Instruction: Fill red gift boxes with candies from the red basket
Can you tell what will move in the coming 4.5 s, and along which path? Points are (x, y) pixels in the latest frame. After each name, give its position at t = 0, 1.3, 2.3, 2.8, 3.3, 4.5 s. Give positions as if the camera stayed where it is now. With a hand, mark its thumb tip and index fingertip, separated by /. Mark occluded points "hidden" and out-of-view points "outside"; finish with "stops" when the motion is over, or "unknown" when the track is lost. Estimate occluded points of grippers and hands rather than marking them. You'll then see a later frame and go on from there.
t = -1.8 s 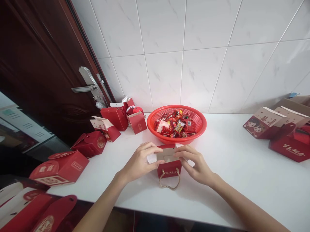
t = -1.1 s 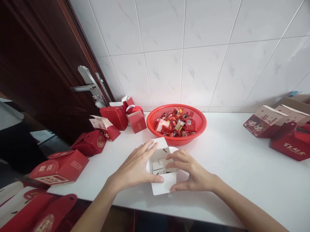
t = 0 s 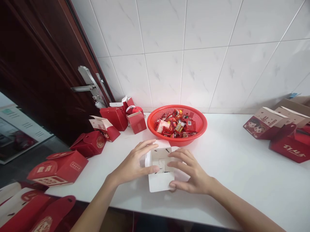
left hand: (160, 168)/(160, 146) (181, 138)/(182, 131) (172, 140)/(175, 138) (181, 141)/(181, 145) (181, 138)/(181, 141) (177, 141)/(180, 142)
right hand: (169, 187)/(167, 167) (184, 145)/(183, 135) (187, 145)/(183, 138) stops

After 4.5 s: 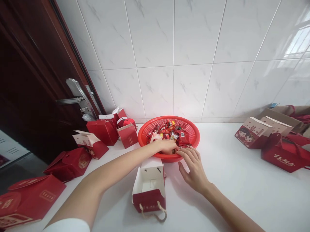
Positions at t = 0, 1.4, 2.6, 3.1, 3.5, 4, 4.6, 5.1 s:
shiny red candy packets: (174, 151) (173, 149) (171, 137) (174, 134) (173, 129) (178, 127) stops
left hand: (171, 155)/(174, 157) (171, 155)/(175, 154) (174, 133)/(177, 136) (177, 140)/(179, 131) (180, 129)/(178, 128) (170, 136)/(167, 140) (162, 156)/(161, 157) (162, 153)/(161, 155)
right hand: (181, 161)/(175, 153) (182, 161)/(175, 152) (182, 161)/(175, 152) (183, 155)/(181, 146) (169, 135)/(173, 130) (172, 131)/(174, 128) stops

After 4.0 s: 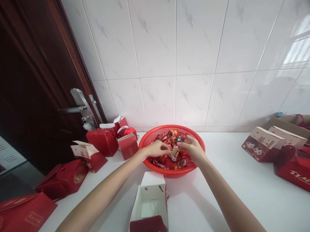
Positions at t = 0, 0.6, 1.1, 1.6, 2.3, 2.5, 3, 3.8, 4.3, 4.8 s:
left hand: (173, 148)/(170, 152) (164, 170)/(164, 171) (164, 167)/(164, 169) (163, 165)/(162, 169) (162, 170)/(162, 170) (165, 162)/(166, 166) (168, 141)/(169, 141) (168, 144)/(169, 144) (170, 150)/(172, 150) (170, 149)/(172, 147)

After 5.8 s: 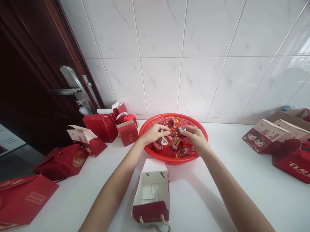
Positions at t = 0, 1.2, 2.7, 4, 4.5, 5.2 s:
shiny red candy packets: (182, 130) (178, 135) (184, 128) (184, 127) (188, 126) (190, 126)
red snack packets with checkered edge: hidden hidden (168, 150) (166, 124) (167, 123) (169, 119)
left hand: (173, 134)/(172, 134) (169, 122)/(169, 126) (164, 158)/(172, 158) (172, 130)/(172, 118) (168, 136)/(166, 114) (168, 124)/(170, 119)
right hand: (179, 130)/(178, 130) (175, 139)/(172, 137) (182, 130)/(180, 129) (182, 127)/(178, 124) (187, 126)/(182, 123) (187, 130)/(184, 122)

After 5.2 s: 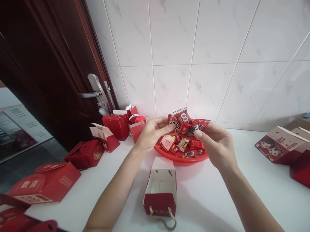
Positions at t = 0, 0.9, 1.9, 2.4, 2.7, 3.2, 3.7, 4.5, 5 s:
red gift box with rope handles: (161, 191) (161, 191) (161, 191) (161, 191) (161, 196) (164, 211) (170, 216) (181, 228) (187, 221)
shiny red candy packets: (198, 128) (184, 161) (185, 230) outside (189, 203) (174, 198) (178, 198) (178, 210) (186, 208)
red snack packets with checkered edge: (179, 121) hidden (154, 201) (159, 196) (180, 218) stops
right hand: (195, 131)/(192, 124) (188, 167)/(182, 164) outside outside (196, 216)/(191, 213) (178, 203)/(174, 207) (185, 198)/(182, 206) (180, 216)/(171, 218) unknown

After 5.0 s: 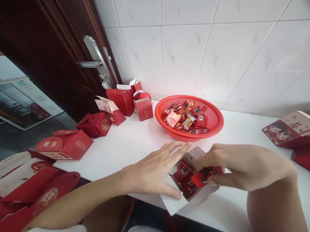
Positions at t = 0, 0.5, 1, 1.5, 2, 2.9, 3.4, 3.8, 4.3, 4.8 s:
red gift box with rope handles: (188, 182) (191, 186) (186, 180) (180, 161) (184, 160) (184, 162) (183, 161) (184, 162) (184, 164) (182, 167)
shiny red candy packets: (188, 173) (196, 172) (190, 170) (184, 163) (184, 163) hidden hidden hidden hidden hidden
left hand: (183, 200)/(192, 143) (186, 209)/(195, 148) (185, 199)/(188, 143) (183, 168)/(177, 134) (179, 177)/(184, 146) (179, 158)/(185, 152) (187, 162)/(187, 147) (182, 158)/(183, 142) (190, 162)/(184, 150) (181, 155)/(177, 158)

